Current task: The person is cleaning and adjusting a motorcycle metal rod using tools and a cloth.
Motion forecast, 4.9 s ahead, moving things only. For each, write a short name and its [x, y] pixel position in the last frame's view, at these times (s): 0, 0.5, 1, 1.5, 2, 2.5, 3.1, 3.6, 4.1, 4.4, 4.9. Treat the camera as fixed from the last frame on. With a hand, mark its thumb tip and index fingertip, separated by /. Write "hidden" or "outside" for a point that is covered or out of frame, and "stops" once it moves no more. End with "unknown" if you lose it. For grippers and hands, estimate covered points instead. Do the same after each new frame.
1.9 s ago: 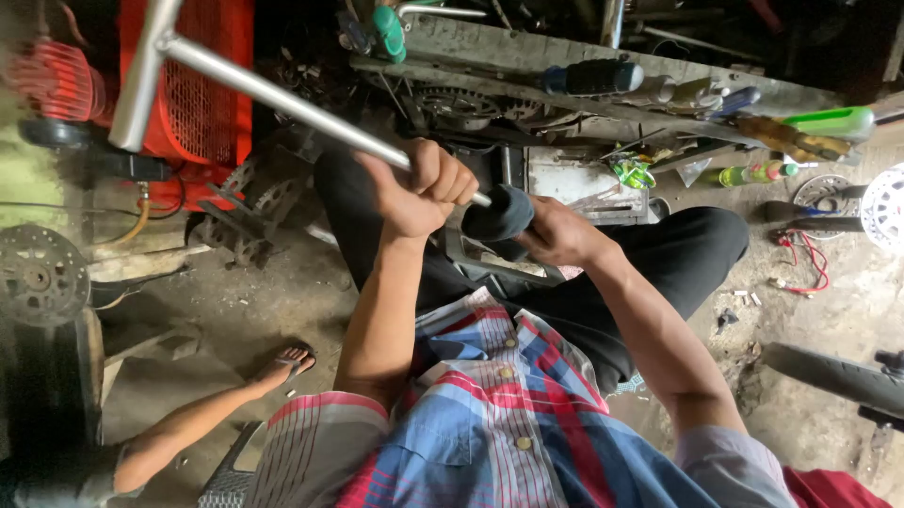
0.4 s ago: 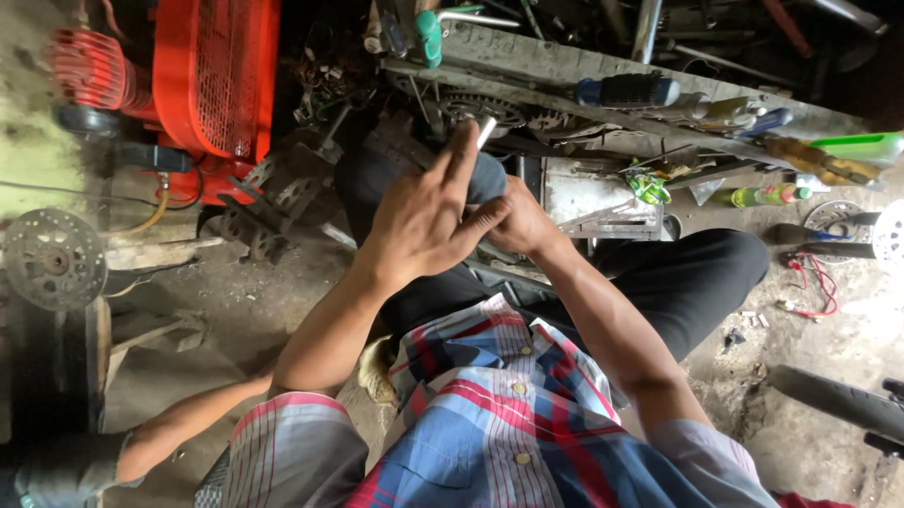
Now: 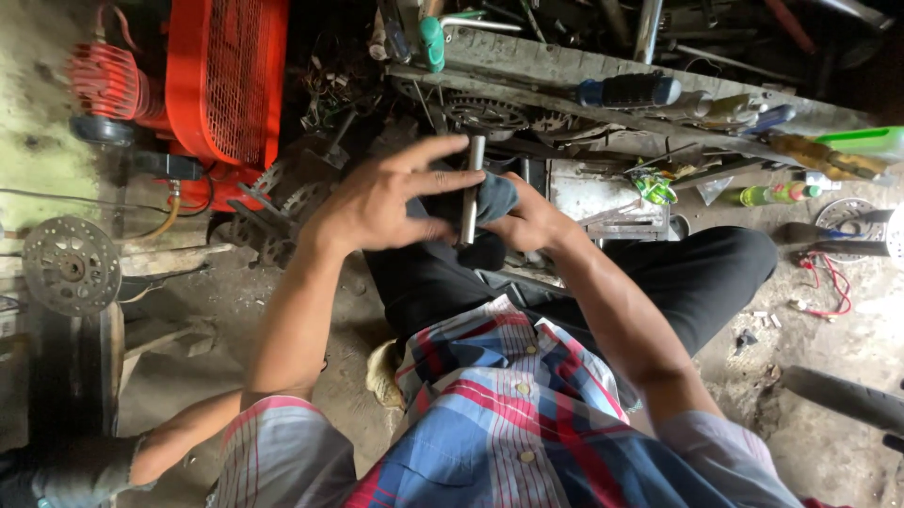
dark grey cloth: [493, 205] [482, 210] [489, 207] [503, 203] [466, 231] [489, 223] [495, 215] [489, 214] [505, 229] [504, 231] [504, 245]
large silver T-handle wrench: [473, 190] [479, 197] [477, 189] [485, 195] [446, 221] [477, 202] [460, 182] [435, 168] [383, 152] [370, 163] [315, 139]
left hand: [449, 237]/[481, 176] [495, 200]/[463, 166] [452, 173]/[449, 175] [485, 260]/[464, 248] [485, 172]/[467, 171] [474, 223]/[443, 236] [425, 183]/[406, 222] [467, 177]/[484, 194] [372, 145]/[400, 162] [333, 148]/[365, 162] [253, 109]/[300, 130]
right hand: [472, 222]/[460, 225] [472, 226]/[459, 213] [496, 209]/[473, 187] [496, 217]/[485, 208] [466, 238]/[463, 230] [480, 226]/[467, 210] [495, 227]/[484, 220] [473, 222]/[467, 199] [501, 239]/[498, 226] [505, 242]/[503, 231] [499, 258]/[505, 238]

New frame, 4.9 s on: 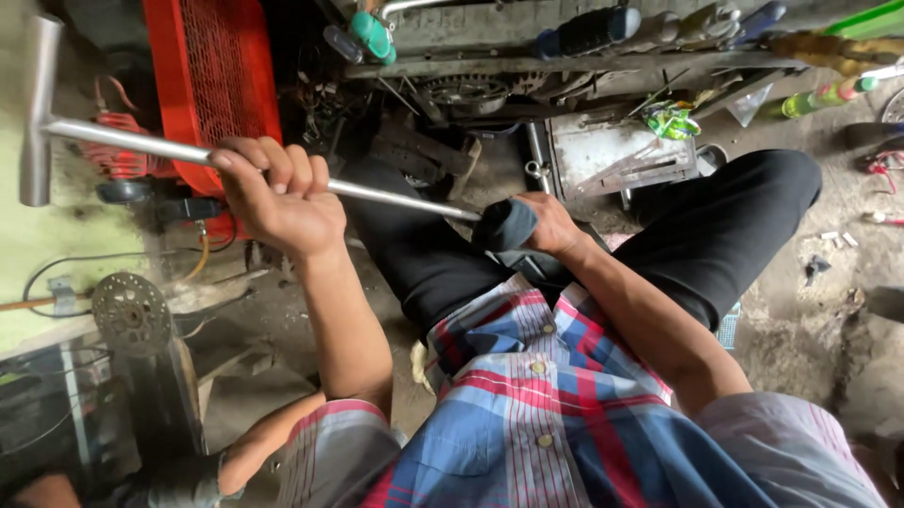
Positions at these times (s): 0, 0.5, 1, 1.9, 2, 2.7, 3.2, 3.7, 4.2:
dark grey cloth: [504, 224] [515, 210] [590, 163] [584, 163] [589, 180] [608, 153] [649, 146] [660, 151] [615, 159]
large silver T-handle wrench: [275, 172] [298, 170] [440, 171] [493, 200] [491, 197] [494, 200] [510, 210] [394, 145] outside
left hand: [207, 160]/[261, 166] [204, 143]/[255, 155] [462, 167]/[465, 168] [542, 187]/[527, 203] [543, 192]/[526, 204] [562, 193]/[551, 204] [581, 211]/[576, 220] [413, 171]/[434, 165] unknown
right hand: [502, 239]/[503, 217] [519, 213]/[515, 194] [636, 151]/[614, 139] [594, 165]/[587, 162] [598, 163]/[586, 169] [646, 158]/[639, 156] [656, 148]/[657, 130] [684, 130]/[663, 125] [629, 139]/[614, 149]

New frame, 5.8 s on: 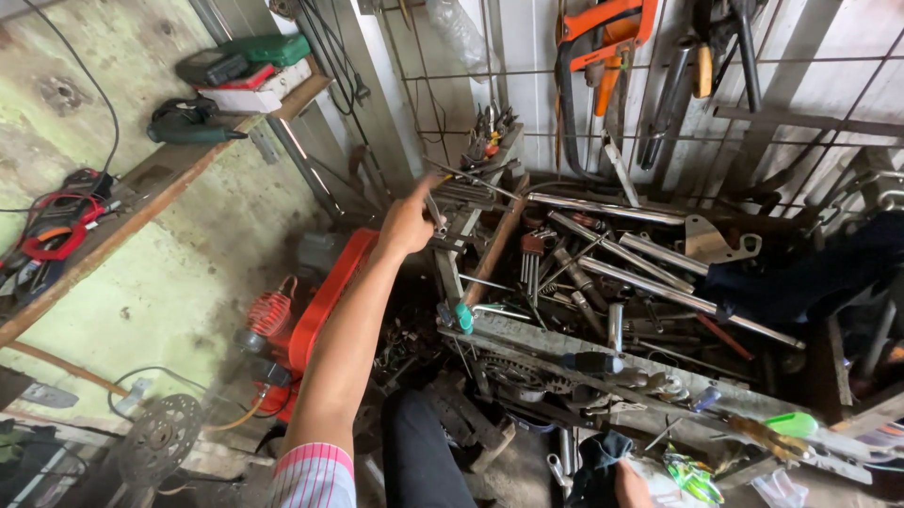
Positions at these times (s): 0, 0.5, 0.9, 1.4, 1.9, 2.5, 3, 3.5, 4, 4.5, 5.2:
dark grey cloth: [599, 466] [597, 478] [599, 479] [591, 477] [594, 495] [589, 506] [586, 495] [583, 487] [585, 498] [580, 481] [576, 490]
large silver T-handle wrench: [435, 216] [447, 222] [443, 230] [432, 237] [420, 243] stops
left hand: [441, 218]/[433, 176] [449, 234]/[442, 226] [438, 230]/[448, 223] [495, 228]/[498, 217] [605, 393]/[617, 367] [443, 347]/[453, 336] [395, 422]/[408, 410] [370, 435]/[385, 425] [365, 423]/[383, 413] [451, 450]/[484, 438] outside
right hand: [623, 478]/[608, 481] [616, 457]/[597, 461] [613, 460]/[600, 468] [607, 459]/[594, 463] [606, 470]/[595, 476] [610, 491]/[595, 490] [602, 470]/[584, 476] [600, 466]/[583, 471] [601, 421]/[584, 425] [601, 458]/[584, 462] [585, 482]/[567, 484]

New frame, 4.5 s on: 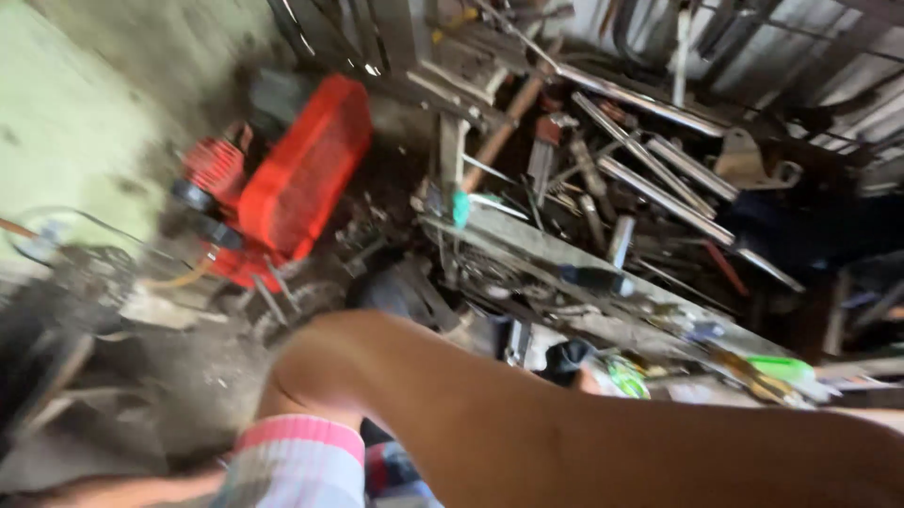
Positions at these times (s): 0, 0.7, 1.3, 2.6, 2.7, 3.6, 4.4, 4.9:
dark grey cloth: [565, 361] [559, 367] [543, 367] [554, 359] [541, 353] [551, 356] [558, 372] [550, 372]
left hand: [559, 412]/[599, 397] [557, 418]/[558, 406] [540, 370]/[536, 365] [569, 394]/[567, 392] [577, 401]/[579, 397] [629, 440]/[621, 413] [488, 361]/[486, 395] [465, 289]/[474, 333]
right hand: [591, 346]/[573, 346] [568, 362]/[551, 361] [541, 367]/[532, 366] [563, 360]/[548, 363] [558, 376]/[560, 382] [618, 430]/[627, 432] [525, 355]/[529, 360] [520, 357]/[523, 359]

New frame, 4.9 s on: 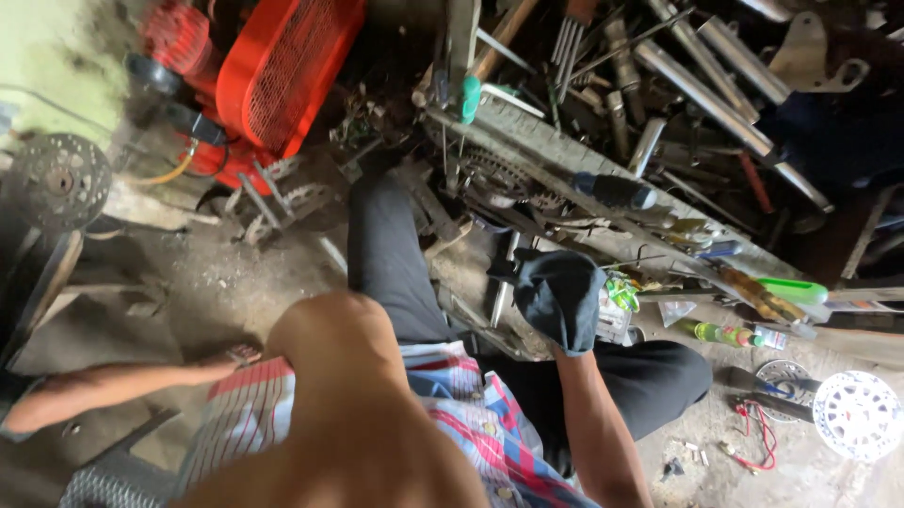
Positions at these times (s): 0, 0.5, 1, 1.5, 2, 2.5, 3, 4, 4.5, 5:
dark grey cloth: [558, 296] [575, 299] [584, 293] [587, 297] [587, 298] [598, 302] [551, 313] [536, 323] [515, 318] [526, 310]
thin dark T-handle wrench: hidden hidden outside outside outside [426, 90] [488, 281] [493, 294] [500, 275] [482, 273]
left hand: [462, 226]/[473, 280] outside outside outside outside [379, 67]/[363, 50] [482, 285]/[479, 277] [508, 308]/[505, 291] [517, 279]/[500, 278] [490, 248]/[476, 245]
right hand: [527, 278]/[531, 280] [543, 277]/[546, 282] [550, 274]/[555, 275] [550, 281]/[557, 280] [552, 285]/[557, 274] [563, 281]/[561, 287] [525, 302]/[521, 274] [519, 304]/[515, 292] [493, 305]/[491, 304] [508, 291]/[507, 299]

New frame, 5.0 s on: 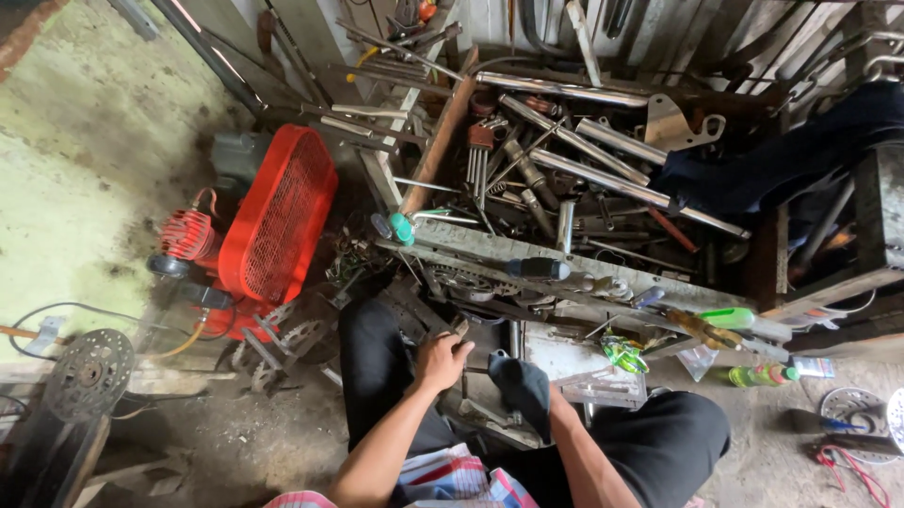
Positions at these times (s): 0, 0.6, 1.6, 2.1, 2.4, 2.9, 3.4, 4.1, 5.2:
dark grey cloth: [523, 391] [529, 384] [518, 394] [530, 380] [552, 367] [529, 391] [528, 393] [518, 367] [472, 388]
thin dark T-handle wrench: [473, 367] [486, 343] [470, 341] [467, 347] [493, 366] [495, 383] [500, 408] [485, 385] [470, 408]
left hand: [473, 341]/[462, 342] [483, 359]/[462, 356] [472, 343]/[479, 350] [465, 343]/[472, 349] [491, 372]/[490, 380] [501, 394]/[496, 394] [509, 410]/[503, 411] [488, 384]/[489, 395] [478, 392]/[485, 405]
right hand: [500, 377]/[502, 385] [509, 359]/[504, 368] [496, 385]/[491, 383] [512, 365]/[510, 369] [518, 339]/[521, 315] [503, 389]/[505, 355] [494, 393]/[508, 355] [477, 372]/[498, 344] [469, 381]/[462, 362]

